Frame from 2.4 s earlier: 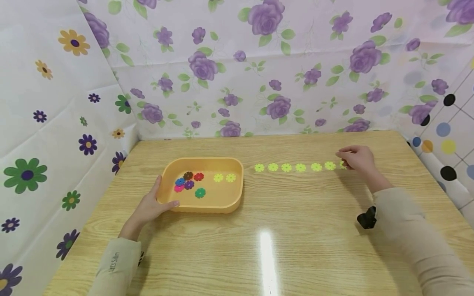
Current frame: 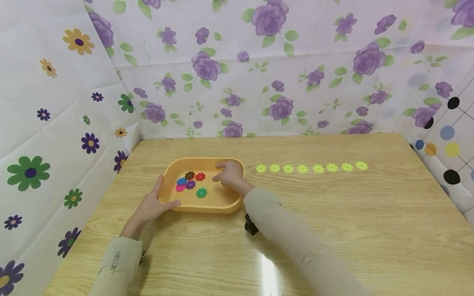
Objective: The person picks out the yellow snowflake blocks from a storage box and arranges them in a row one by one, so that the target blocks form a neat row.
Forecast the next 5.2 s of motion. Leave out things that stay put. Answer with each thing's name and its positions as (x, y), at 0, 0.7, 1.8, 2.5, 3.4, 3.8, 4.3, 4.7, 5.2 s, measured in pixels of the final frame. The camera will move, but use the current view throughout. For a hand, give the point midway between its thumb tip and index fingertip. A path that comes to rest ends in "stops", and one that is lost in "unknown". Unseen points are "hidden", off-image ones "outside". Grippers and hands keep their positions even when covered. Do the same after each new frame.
yellow snowflake block: (219, 178) (219, 178) (214, 183) (209, 173) (213, 167) (221, 166) (233, 163) (244, 161) (265, 158)
right hand: (213, 173) (216, 177) (211, 183) (202, 175) (207, 167) (214, 165) (226, 162) (238, 160) (258, 157)

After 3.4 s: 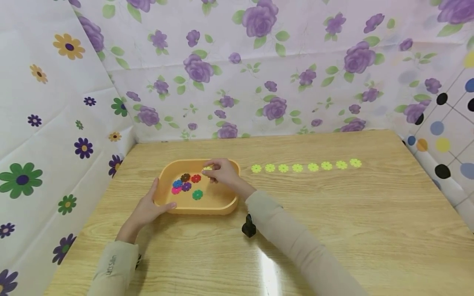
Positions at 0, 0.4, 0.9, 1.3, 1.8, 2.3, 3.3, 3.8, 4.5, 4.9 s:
yellow snowflake block: (207, 169) (215, 167) (227, 164) (238, 162) (259, 158) (284, 155) (323, 146) (345, 141) (364, 150) (369, 161)
right hand: (201, 168) (209, 166) (220, 163) (232, 161) (252, 157) (277, 154) (313, 144) (336, 138) (356, 148) (363, 158)

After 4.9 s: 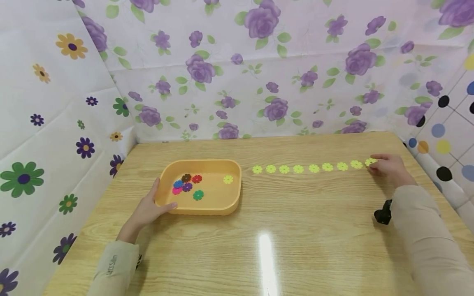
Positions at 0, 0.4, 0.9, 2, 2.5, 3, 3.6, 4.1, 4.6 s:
right hand: (363, 160) (368, 160) (362, 153) (321, 150) (299, 151) (276, 156) (247, 161) (221, 166) (217, 173)

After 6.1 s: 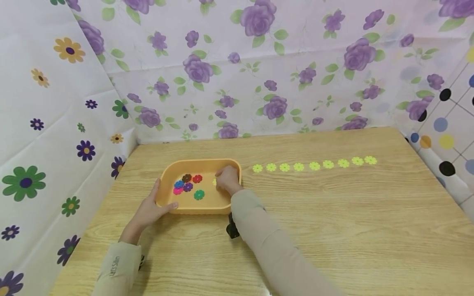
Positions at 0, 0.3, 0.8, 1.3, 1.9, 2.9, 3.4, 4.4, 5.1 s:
yellow snowflake block: (217, 182) (217, 181) (216, 183) (213, 185) (212, 186) (207, 169) (216, 165) (254, 159) (294, 153)
right hand: (215, 180) (216, 179) (216, 183) (215, 184) (211, 185) (207, 170) (215, 166) (253, 159) (293, 152)

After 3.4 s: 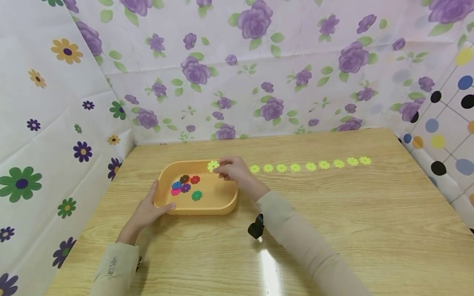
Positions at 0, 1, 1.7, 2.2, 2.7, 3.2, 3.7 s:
yellow snowflake block: (213, 166) (251, 160) (291, 154) (312, 149) (337, 143) (360, 134) (374, 135)
right hand: (213, 167) (250, 160) (289, 153) (310, 148) (333, 142) (356, 133) (370, 134)

